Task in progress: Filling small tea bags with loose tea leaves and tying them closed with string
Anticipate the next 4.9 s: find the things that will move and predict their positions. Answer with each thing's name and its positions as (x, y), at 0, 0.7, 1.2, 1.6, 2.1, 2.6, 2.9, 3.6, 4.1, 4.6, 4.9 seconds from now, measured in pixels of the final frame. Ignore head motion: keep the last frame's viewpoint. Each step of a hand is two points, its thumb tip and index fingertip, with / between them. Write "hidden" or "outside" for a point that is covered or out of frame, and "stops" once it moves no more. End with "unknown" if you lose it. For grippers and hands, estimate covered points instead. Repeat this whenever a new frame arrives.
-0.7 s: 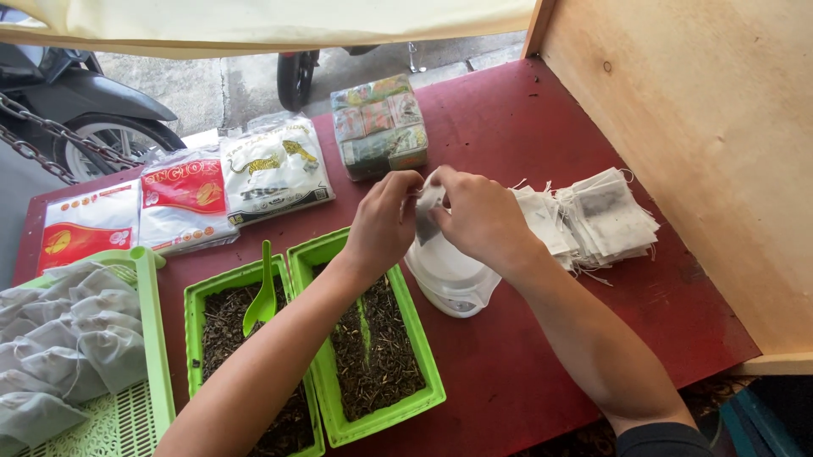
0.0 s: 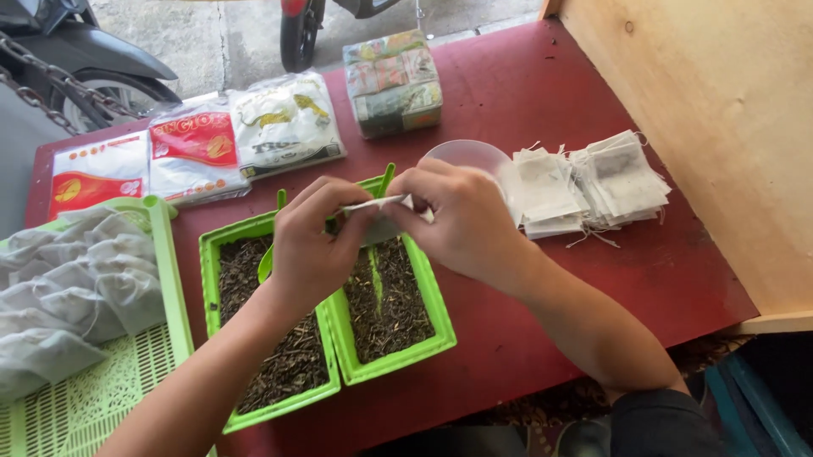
filled white drawstring tea bag: (385, 218) (345, 269) (331, 275) (334, 275) (353, 261) (347, 266) (330, 267) (95, 332) (100, 334) (99, 320) (99, 319)
left hand: (376, 203)/(373, 202) (318, 255)/(331, 257) (322, 256)/(334, 264) (324, 265)/(330, 277) (287, 264)/(291, 285) (342, 279)/(329, 233) (347, 283)/(344, 259) (92, 341)/(84, 323) (97, 351)/(89, 347) (112, 350)/(113, 334) (108, 355)/(109, 336)
right hand: (387, 207)/(388, 202) (352, 260)/(346, 256) (329, 265)/(323, 258) (332, 259)/(330, 257) (342, 247)/(340, 249) (345, 238)/(344, 239) (334, 234)/(336, 229) (81, 311)/(74, 306) (84, 325)/(77, 317) (140, 369)/(140, 351) (138, 366)/(148, 353)

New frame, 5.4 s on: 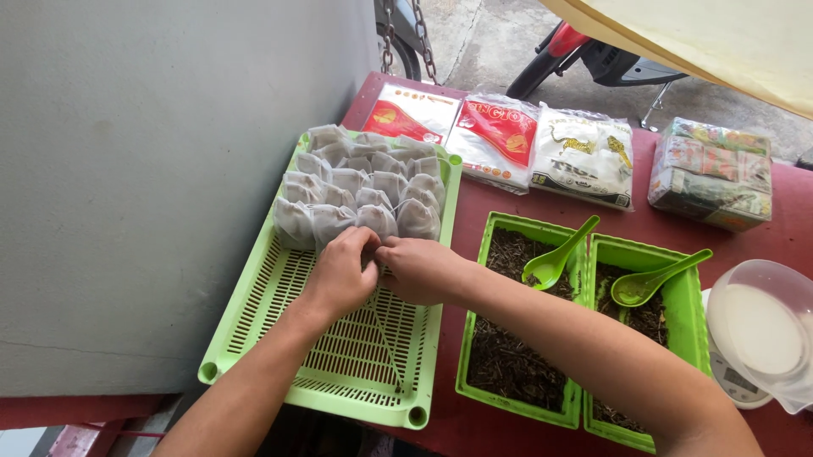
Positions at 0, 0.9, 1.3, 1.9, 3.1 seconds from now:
left hand: (370, 260)/(378, 254) (610, 309)/(606, 309) (730, 342)/(741, 348) outside/(806, 356) outside
right hand: (384, 282)/(387, 267) (631, 321)/(626, 324) (749, 355)/(747, 348) outside outside

